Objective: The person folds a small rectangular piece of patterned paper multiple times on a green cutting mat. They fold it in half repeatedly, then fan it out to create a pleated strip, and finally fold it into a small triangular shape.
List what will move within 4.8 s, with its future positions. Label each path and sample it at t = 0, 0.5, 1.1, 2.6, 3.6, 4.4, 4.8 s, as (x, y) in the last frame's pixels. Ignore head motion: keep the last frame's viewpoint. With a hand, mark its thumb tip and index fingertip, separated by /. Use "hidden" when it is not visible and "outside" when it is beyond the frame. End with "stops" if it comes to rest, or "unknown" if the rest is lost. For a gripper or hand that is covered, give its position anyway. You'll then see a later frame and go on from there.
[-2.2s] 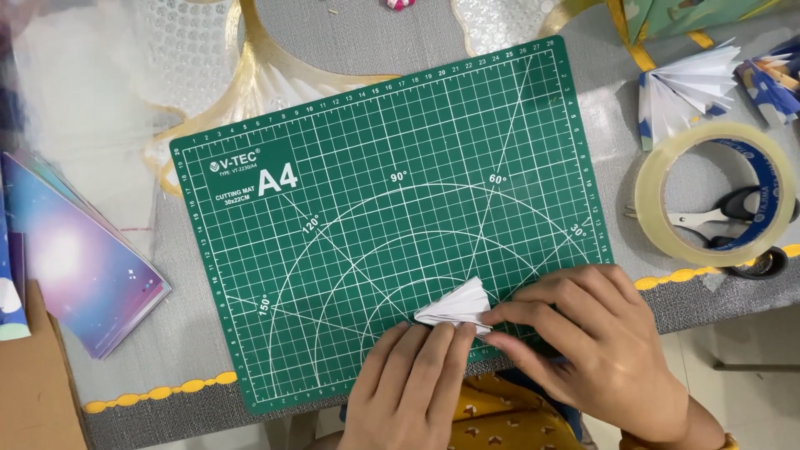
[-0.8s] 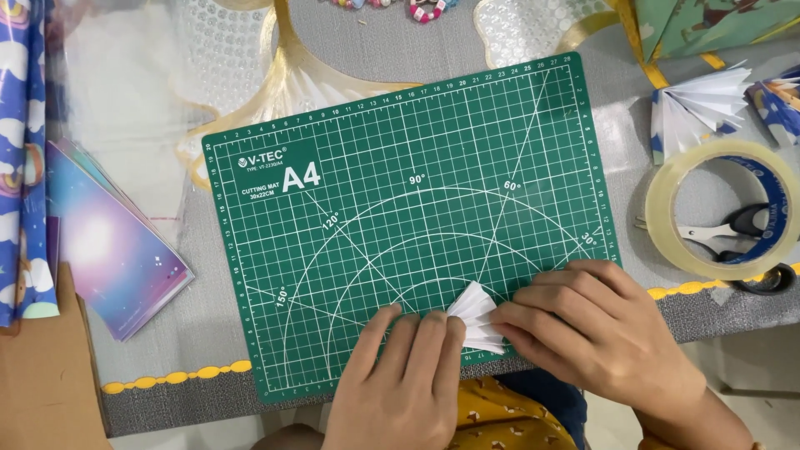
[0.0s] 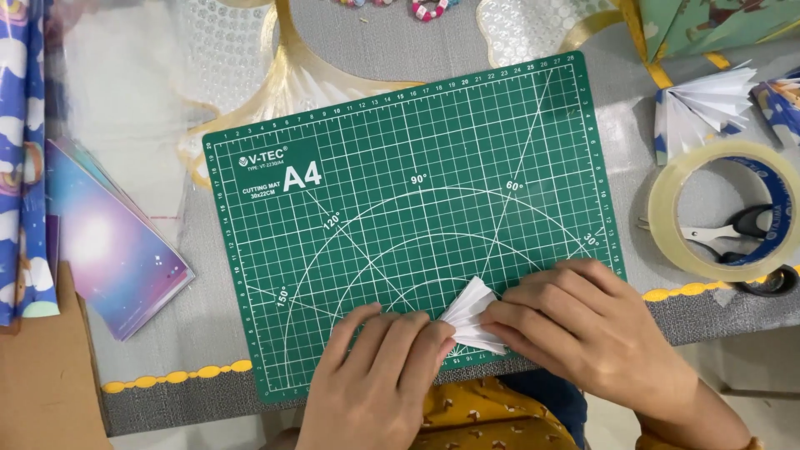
small pleated paper fan: (471, 316) (475, 308) (480, 304) (403, 286) (486, 309) (476, 311) (476, 310)
left hand: (456, 340)/(443, 333) (480, 334)/(472, 324) (463, 335)/(467, 318) (393, 307)/(390, 288) (472, 321)/(461, 315) (459, 313)/(451, 319) (460, 311)/(448, 324)
right hand: (490, 324)/(490, 304) (491, 327)/(493, 309) (504, 312)/(498, 298) outside (769, 354)/(781, 356) (503, 312)/(505, 315) (501, 311)/(509, 312)

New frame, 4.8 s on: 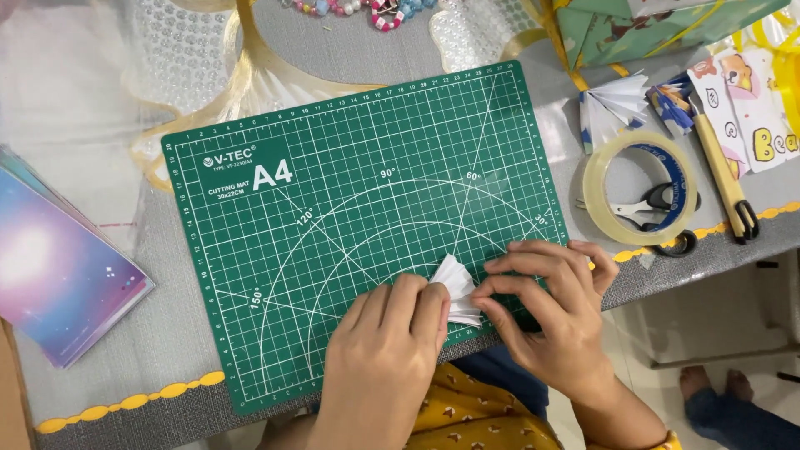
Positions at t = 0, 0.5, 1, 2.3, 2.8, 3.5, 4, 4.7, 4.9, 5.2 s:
small pleated paper fan: (456, 290) (456, 290) (455, 290) (455, 289) (454, 291) (455, 288) (454, 289) (459, 298) (458, 297) (473, 321)
left hand: (443, 291)/(432, 305) (442, 291)/(432, 303) (446, 297)/(435, 301) (454, 299)/(441, 305) (453, 302)/(436, 305) (456, 299)/(447, 300) (455, 298)/(438, 305) (468, 340)/(450, 312) (483, 355)/(472, 295) (475, 340)/(473, 318)
right hand: (479, 289)/(485, 290) (473, 293)/(485, 288) (476, 288)/(478, 292) (480, 286)/(473, 293) (475, 290)/(472, 293) (474, 290)/(473, 292) (467, 290)/(479, 287) (508, 302)/(513, 296) (509, 308)/(518, 302) (523, 326)/(521, 304)

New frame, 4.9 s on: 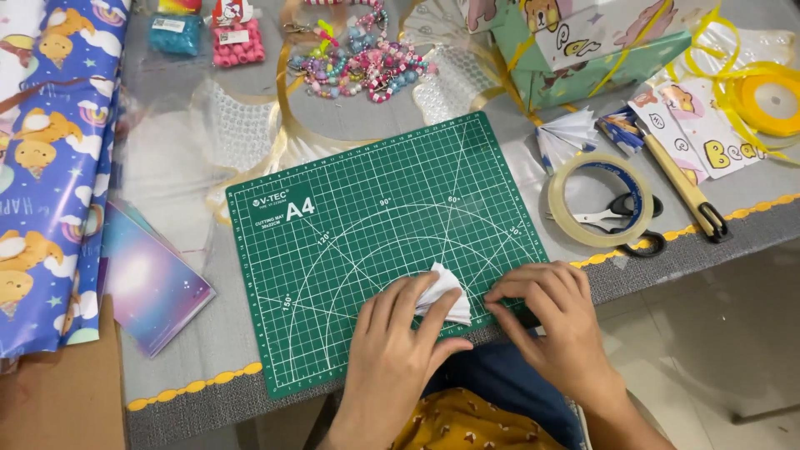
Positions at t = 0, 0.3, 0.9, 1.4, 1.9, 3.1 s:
small pleated paper fan: (445, 296) (446, 302) (427, 291) (433, 284) (433, 288) (448, 291)
left hand: (472, 347)/(454, 291) (449, 318)/(445, 299) (422, 303)/(415, 288) (417, 303)/(404, 286) (420, 304)/(406, 286) (430, 307)/(422, 291)
right hand: (488, 303)/(494, 297) (493, 310)/(490, 292) (445, 301)/(444, 235) (452, 299)/(459, 266) (463, 299)/(464, 266) (473, 293)/(482, 256)

